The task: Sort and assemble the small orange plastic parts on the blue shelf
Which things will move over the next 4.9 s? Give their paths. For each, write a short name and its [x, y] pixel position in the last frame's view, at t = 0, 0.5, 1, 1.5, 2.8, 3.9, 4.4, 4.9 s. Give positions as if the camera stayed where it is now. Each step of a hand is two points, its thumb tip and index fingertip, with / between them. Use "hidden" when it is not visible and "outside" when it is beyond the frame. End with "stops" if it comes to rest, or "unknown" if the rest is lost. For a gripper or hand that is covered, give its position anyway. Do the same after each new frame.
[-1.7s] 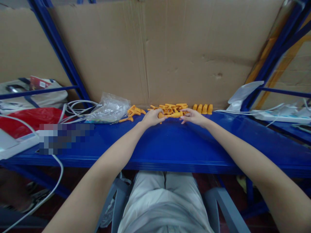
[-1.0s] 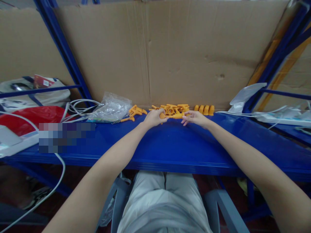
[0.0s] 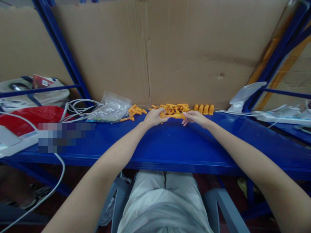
orange T-handle corkscrew: [165, 116] [165, 116] [165, 116] [165, 115] [184, 102] [183, 105] [183, 105] [185, 105]
orange plastic sleeve: [179, 116] [179, 116] [179, 116] [178, 116] [194, 106] [184, 109] [184, 109] hidden
orange T-handle corkscrew: [127, 119] [127, 119] [127, 119] [127, 119] [127, 119] [137, 114] hidden hidden
left hand: [167, 117]/[164, 113] [168, 118]/[165, 114] [168, 117]/[164, 114] [168, 117]/[164, 114] [143, 111]/[141, 109] [151, 115]/[152, 117] [145, 119]/[147, 114] [145, 117]/[147, 113]
right hand: [178, 113]/[183, 118] [178, 116]/[183, 117] [178, 111]/[181, 118] [178, 118]/[178, 114] [193, 108]/[192, 103] [182, 113]/[178, 107] [183, 114]/[177, 106] [183, 115]/[180, 104]

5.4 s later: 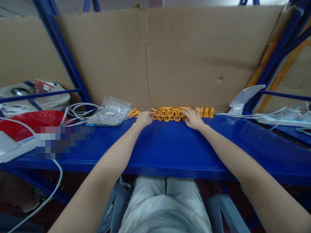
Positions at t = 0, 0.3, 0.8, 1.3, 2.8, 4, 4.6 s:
orange T-handle corkscrew: hidden hidden [150, 121] [149, 121] [163, 125] stops
left hand: [149, 118]/[151, 116] [149, 117]/[151, 118] [150, 119]/[154, 119] [150, 122]/[151, 120] [159, 127]/[160, 127] stops
right hand: [187, 119]/[180, 111] [185, 119]/[179, 111] [184, 119]/[179, 117] [179, 119]/[178, 116] [186, 110]/[186, 110] [204, 114]/[202, 113] [207, 112]/[204, 112]

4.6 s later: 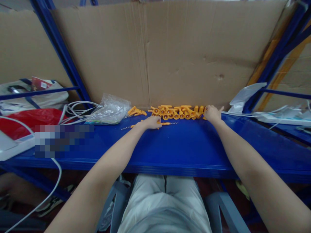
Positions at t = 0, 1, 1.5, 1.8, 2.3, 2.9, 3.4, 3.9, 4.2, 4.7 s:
orange plastic sleeve: [205, 116] [206, 114] [206, 114] [189, 118] [184, 119] [179, 119] stops
left hand: [160, 125]/[160, 125] [160, 126]/[159, 126] [159, 125]/[160, 123] [161, 123]/[161, 121] [161, 123]/[162, 120] [162, 122]/[164, 116] stops

